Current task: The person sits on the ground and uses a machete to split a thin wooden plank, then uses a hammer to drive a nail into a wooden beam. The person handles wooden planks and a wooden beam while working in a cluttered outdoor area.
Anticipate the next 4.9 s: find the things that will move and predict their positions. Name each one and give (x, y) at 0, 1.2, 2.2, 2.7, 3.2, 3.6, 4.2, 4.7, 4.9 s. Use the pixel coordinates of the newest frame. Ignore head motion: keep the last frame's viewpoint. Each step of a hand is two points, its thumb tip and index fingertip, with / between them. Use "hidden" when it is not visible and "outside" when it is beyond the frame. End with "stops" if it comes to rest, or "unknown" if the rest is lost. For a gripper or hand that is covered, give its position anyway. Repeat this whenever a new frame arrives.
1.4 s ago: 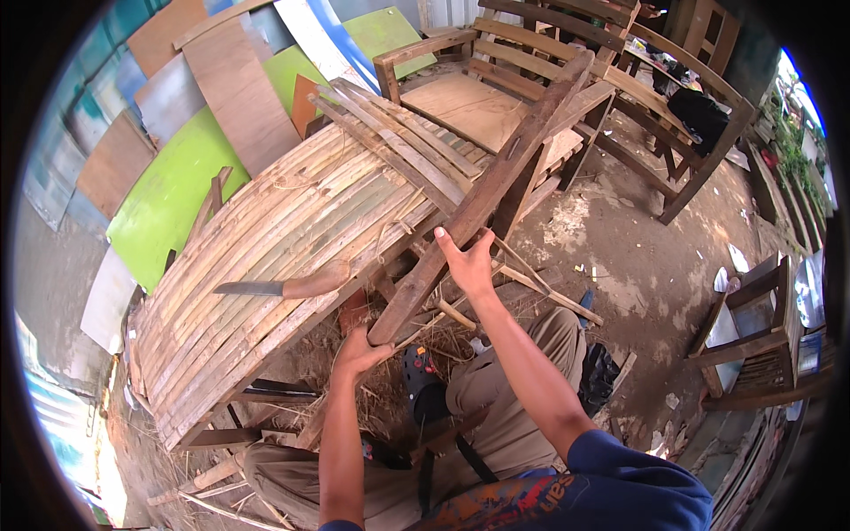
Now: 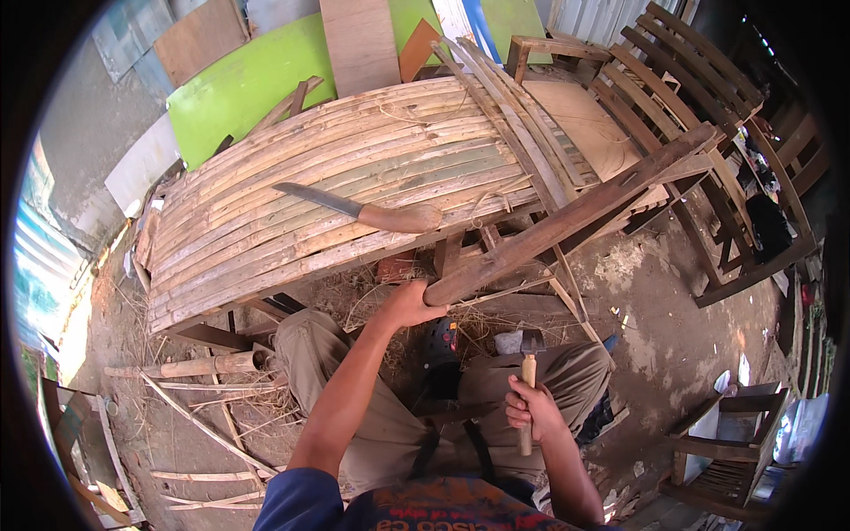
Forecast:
long dark wooden beam: (564, 220) (567, 227) (582, 204) (560, 201) (558, 192) (561, 196) (571, 199) (568, 217) (563, 222)
claw hammer with wooden handle: (529, 378) (414, 352) (501, 373) (498, 371) (487, 369) (486, 369) (495, 363) (511, 361) (518, 362)
left hand: (446, 312)/(433, 295) (458, 309)/(450, 305) (475, 264)/(476, 251) (463, 291)/(446, 259) (442, 298)/(418, 290) (448, 311)/(421, 307) (454, 312)/(430, 306) (452, 325)/(448, 310) (453, 323)/(444, 308)
right hand: (515, 375)/(518, 391) (415, 365)/(441, 345) (497, 361)/(498, 376) (495, 359)/(493, 370) (486, 356)/(484, 370) (487, 357)/(479, 372) (493, 354)/(490, 367) (503, 360)/(507, 372) (509, 364)/(512, 377)

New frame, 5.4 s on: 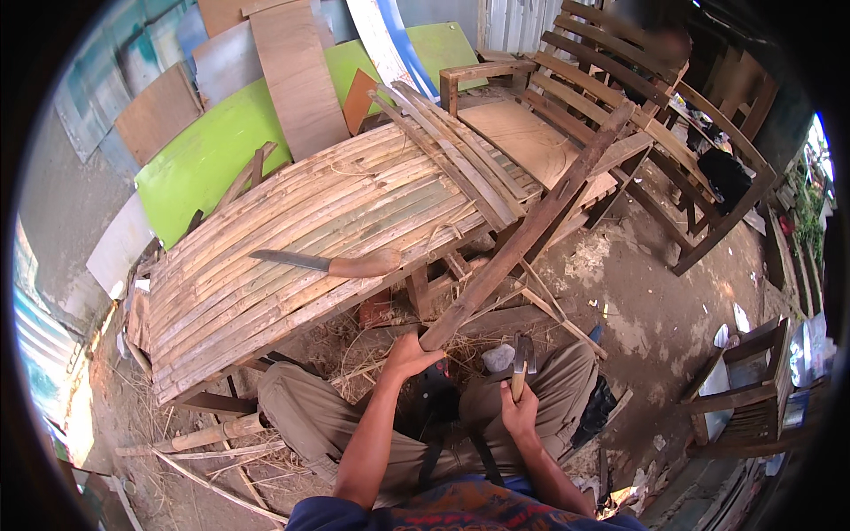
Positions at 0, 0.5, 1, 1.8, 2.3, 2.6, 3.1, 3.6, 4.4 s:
long dark wooden beam: (526, 234) (518, 228) (515, 242) (518, 233) (512, 233) (512, 234) (510, 232) (489, 238) (509, 235)
claw hammer with wooden handle: (519, 377) (515, 371) (468, 376) (444, 398) (457, 372) (430, 399) (479, 385) (504, 363) (436, 372)
left hand: (442, 353)/(425, 333) (437, 348)/(421, 326) (444, 345)/(424, 329) (442, 346)/(424, 327) (440, 343)/(420, 326) (439, 343)/(418, 323) (440, 341)/(417, 318) (404, 314)/(393, 315) (418, 341)/(409, 334)
right hand: (503, 384)/(507, 390) (500, 377)/(502, 385) (460, 383)/(472, 376) (459, 397)/(470, 391) (463, 370)/(473, 366) (447, 391)/(453, 383) (478, 390)/(486, 388) (490, 372)/(494, 383) (457, 386)/(461, 374)

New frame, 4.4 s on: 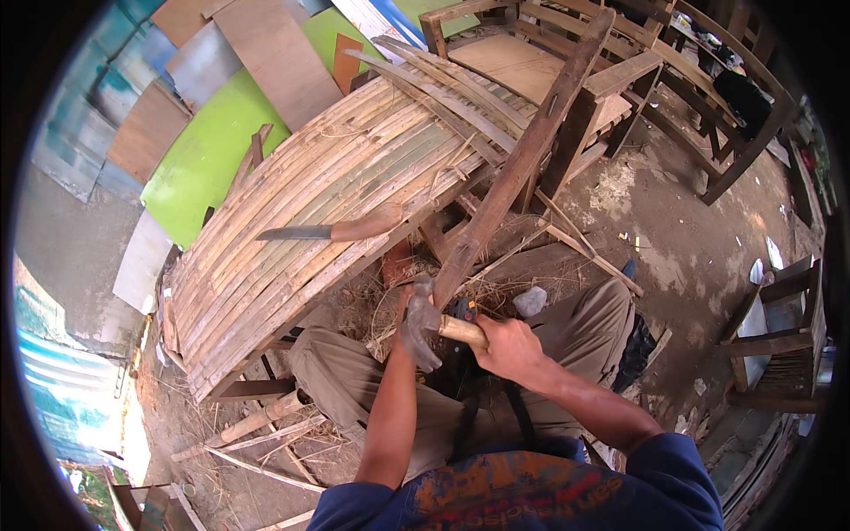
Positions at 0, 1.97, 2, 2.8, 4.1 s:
claw hammer with wooden handle: (453, 329) (455, 348) (461, 341) (506, 282) (487, 302)
left hand: (436, 296)/(426, 289) (421, 289)/(419, 295) (421, 290)/(421, 297) (423, 279)/(422, 290) (426, 280)/(422, 294)
right hand: (476, 342)/(479, 328) (479, 358)/(483, 343) (484, 352)/(489, 338) (507, 300)/(518, 298) (500, 318)/(510, 314)

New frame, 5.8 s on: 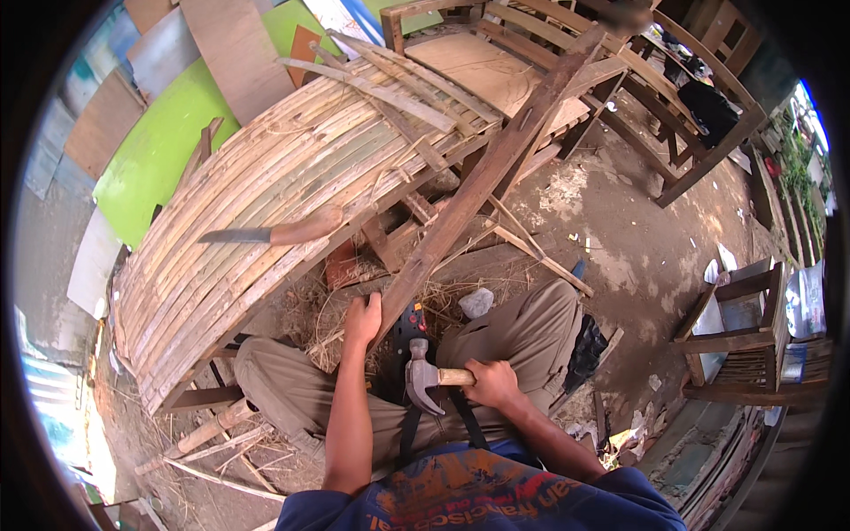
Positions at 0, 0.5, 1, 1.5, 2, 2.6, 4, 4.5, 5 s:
long dark wooden beam: (478, 189) (477, 182) (463, 186) (484, 209) (477, 215) (475, 215) (481, 204) (487, 200) (481, 210)
claw hammer with wooden handle: (446, 377) (404, 348) (390, 349) (466, 286) (437, 343) (445, 321) (412, 398) (474, 284) (432, 358)
left hand: (375, 291)/(374, 302) (370, 294)/(373, 302) (371, 309)/(363, 297) (388, 292)/(389, 298) stops
right hand: (465, 384)/(469, 371) (403, 367)/(433, 346) (393, 368)/(429, 346) (459, 306)/(493, 308) (435, 365)/(472, 354) (442, 344)/(477, 336) (415, 409)/(444, 375) (462, 314)/(495, 312) (424, 378)/(458, 358)

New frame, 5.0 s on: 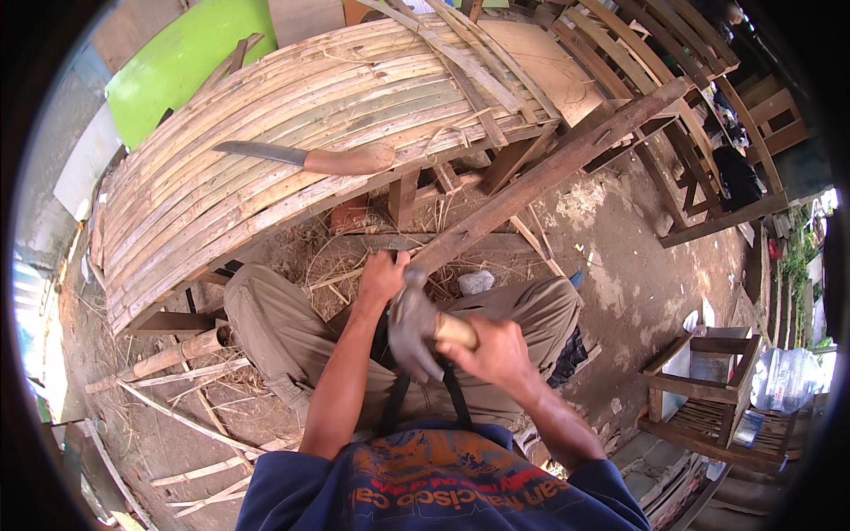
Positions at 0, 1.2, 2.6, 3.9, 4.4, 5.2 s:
long dark wooden beam: (515, 196) (521, 186) (521, 187) (516, 200) (533, 209) (515, 258)
claw hammer with wooden handle: (445, 329) (427, 364) (466, 314) (482, 281) (465, 314) (529, 330)
left hand: (400, 255)/(399, 260) (398, 254)/(392, 261) (395, 246)/(391, 257) (395, 255)/(394, 265) (404, 261)/(395, 270) (404, 272)/(389, 282)
right hand: (435, 348)/(468, 335) (429, 381)/(462, 350) (457, 330)/(479, 319) (475, 292)/(492, 306) (465, 329)/(482, 334) (521, 317)/(508, 320)

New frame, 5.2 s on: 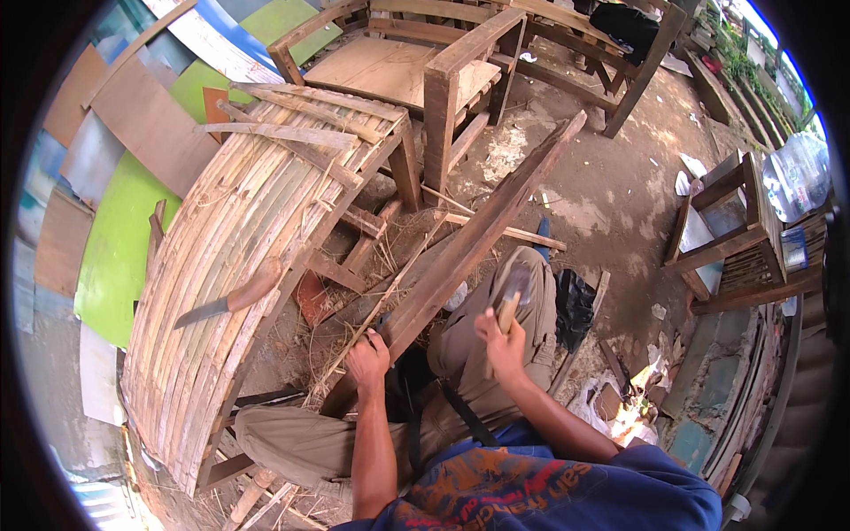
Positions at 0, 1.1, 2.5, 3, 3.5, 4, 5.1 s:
long dark wooden beam: (462, 255) (450, 243) (408, 164) (409, 165) (401, 169) (420, 169) (383, 177)
claw hammer with wooden handle: (506, 315) (507, 283) (472, 326) (391, 302) (357, 333) (413, 261) (480, 331)
left hand: (373, 329)/(370, 343) (414, 342)/(382, 324) (385, 281)/(376, 280) (395, 297)/(385, 282) (384, 298)/(373, 283) (402, 294)/(392, 276) (366, 286)/(361, 281)
right hand: (489, 309)/(483, 316) (496, 286)/(482, 288) (457, 337)/(462, 339) (408, 314)/(419, 300) (397, 322)/(396, 308) (438, 282)/(443, 273) (463, 342)/(475, 356)

